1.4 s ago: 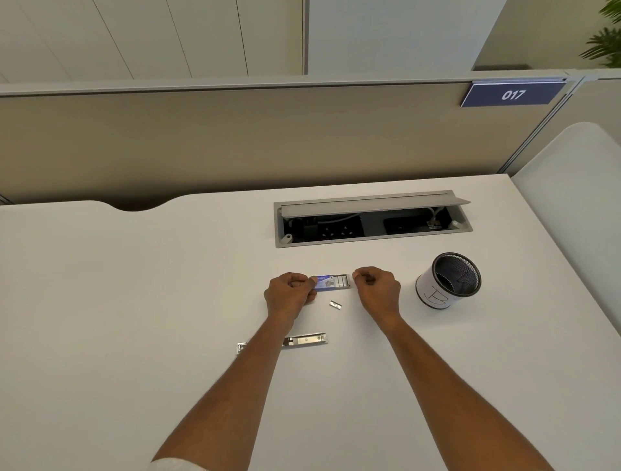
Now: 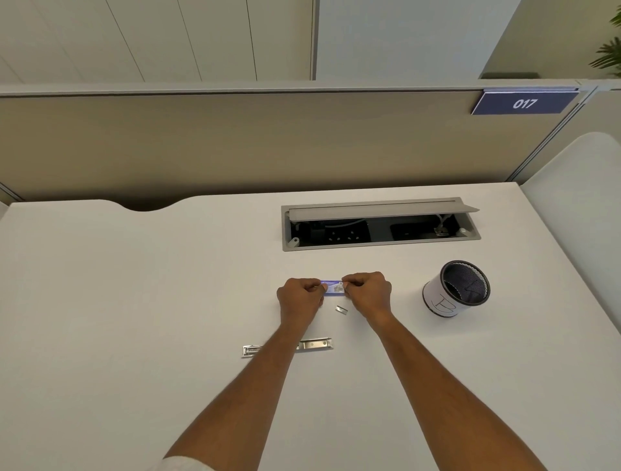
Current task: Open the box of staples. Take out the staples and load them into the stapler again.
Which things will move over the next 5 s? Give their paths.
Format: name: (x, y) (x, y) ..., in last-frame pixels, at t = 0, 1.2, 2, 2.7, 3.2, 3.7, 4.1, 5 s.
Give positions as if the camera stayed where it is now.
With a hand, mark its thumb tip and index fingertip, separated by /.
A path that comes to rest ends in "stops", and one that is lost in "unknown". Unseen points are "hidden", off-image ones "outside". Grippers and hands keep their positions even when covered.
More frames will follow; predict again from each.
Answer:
strip of staples: (342, 310) (344, 311) (323, 320) hidden hidden hidden hidden hidden
small metal stapler: (287, 347) (287, 347) (291, 345) (284, 345) (284, 345) (283, 339) (283, 328) (260, 360)
left hand: (321, 285)/(319, 284) (263, 322)/(259, 318) (271, 361)/(258, 332) (258, 355)/(259, 338) (254, 354)/(259, 343) (256, 347)/(253, 330) (245, 335)/(249, 314) (229, 361)/(242, 338)
right hand: (350, 283)/(346, 280) (345, 316)/(348, 306) (328, 326)/(324, 326) (316, 344)/(304, 343) (300, 354)/(296, 345) (302, 352)/(300, 346) (299, 347)/(296, 340) (266, 367)/(271, 373)

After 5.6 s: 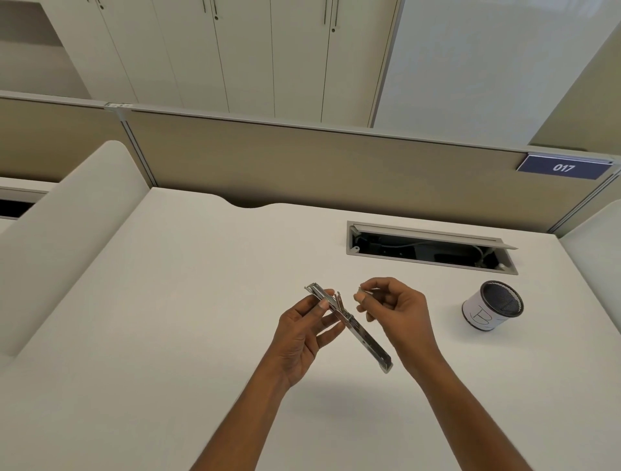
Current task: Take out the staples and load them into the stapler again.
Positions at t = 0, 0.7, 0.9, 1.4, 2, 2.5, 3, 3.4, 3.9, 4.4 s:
strip of staples: hidden (351, 286) (343, 291) (340, 295) hidden hidden hidden hidden hidden hidden
small metal stapler: (348, 323) (345, 335) (344, 339) (343, 343) (344, 344) (346, 344) (349, 349) (355, 351) stops
left hand: (331, 301)/(337, 293) (333, 306)/(339, 296) (334, 307)/(341, 298) (338, 312)/(344, 302) (339, 310)/(347, 302) (339, 308)/(348, 301) (345, 313)/(353, 306) (347, 314)/(355, 304) (346, 318)/(355, 306) (350, 319)/(357, 308)
right hand: (360, 296)/(361, 289) (353, 283)/(349, 274) (345, 289)/(343, 280) (344, 295)/(337, 290) (340, 300)/(333, 294) (341, 302)/(337, 294) (342, 311)/(344, 307) (345, 317)/(353, 306) (345, 312)/(349, 299) (346, 317)/(352, 296)

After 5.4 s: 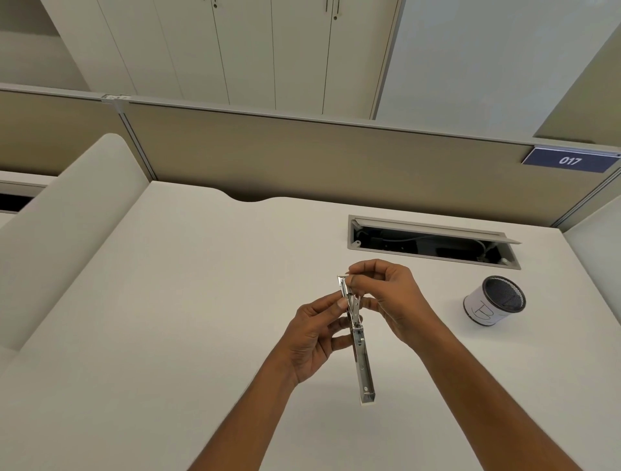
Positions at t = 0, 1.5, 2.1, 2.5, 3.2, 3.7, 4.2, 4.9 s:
small metal stapler: (357, 336) (360, 352) (362, 355) (357, 342) (358, 313) (345, 309) (348, 308) (352, 312)
left hand: (354, 304)/(360, 295) (353, 316)/(361, 306) (353, 318)/(360, 307) (341, 309)/(347, 296) (324, 307)/(326, 294) (342, 312)/(345, 299) (350, 310)/(353, 298) (355, 301)/(362, 300)
right hand: (346, 280)/(348, 273) (359, 312)/(351, 310) (356, 309)/(361, 301) (349, 320)/(356, 313) (386, 322)/(396, 301) (351, 311)/(347, 293) stops

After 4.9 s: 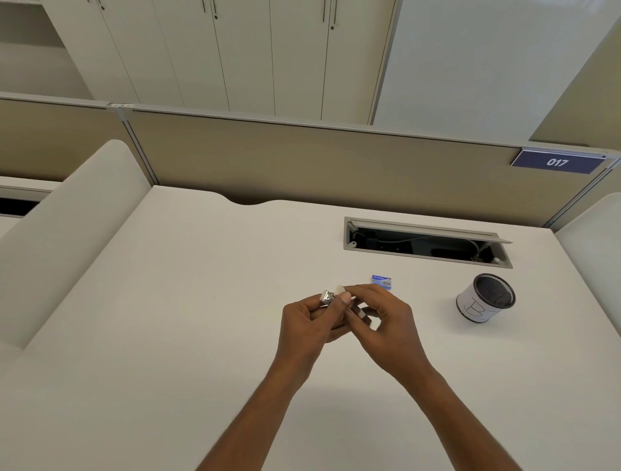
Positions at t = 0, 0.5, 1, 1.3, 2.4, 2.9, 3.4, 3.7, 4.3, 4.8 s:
small metal stapler: (343, 304) (348, 311) (354, 305) (355, 308) (357, 307) (350, 304) (347, 299) (355, 299) (345, 311) (354, 321)
left hand: (346, 293)/(352, 293) (344, 296)/(352, 294) (342, 306)/(346, 289) (341, 301)/(343, 292) (335, 296)/(339, 311) (336, 291)/(343, 283) (333, 289)/(343, 282) (329, 286)/(339, 299) (328, 299)/(337, 299) (336, 321)/(337, 303)
right hand: (345, 307)/(339, 290) (344, 309)/(333, 290) (339, 315)/(334, 291) (337, 312)/(334, 290) (335, 315)/(350, 275) (335, 305)/(337, 292) (338, 300)/(337, 295) (335, 303)/(344, 277) (346, 303)/(336, 305) (340, 329)/(338, 310)

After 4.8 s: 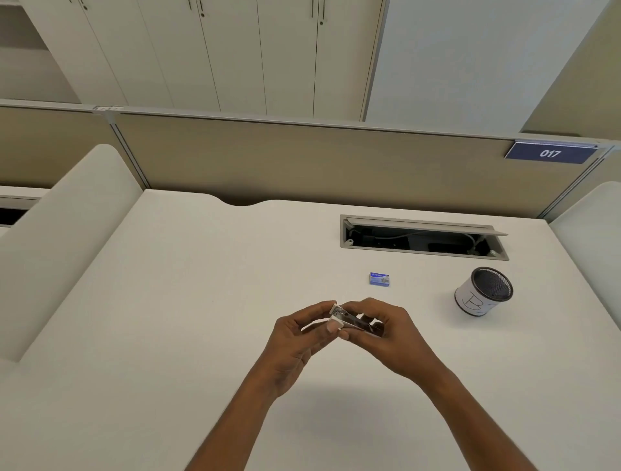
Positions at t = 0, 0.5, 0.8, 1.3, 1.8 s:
small metal stapler: (354, 321) (357, 316) (357, 300) (352, 289) (348, 286)
left hand: (336, 323)/(336, 304) (334, 312)/(337, 295) (337, 287)/(338, 281) (342, 289)/(347, 281) (345, 295)/(342, 280)
right hand: (340, 330)/(338, 311) (347, 322)/(348, 302) (351, 307)/(353, 292) (351, 292)/(352, 299) (350, 297)/(348, 299)

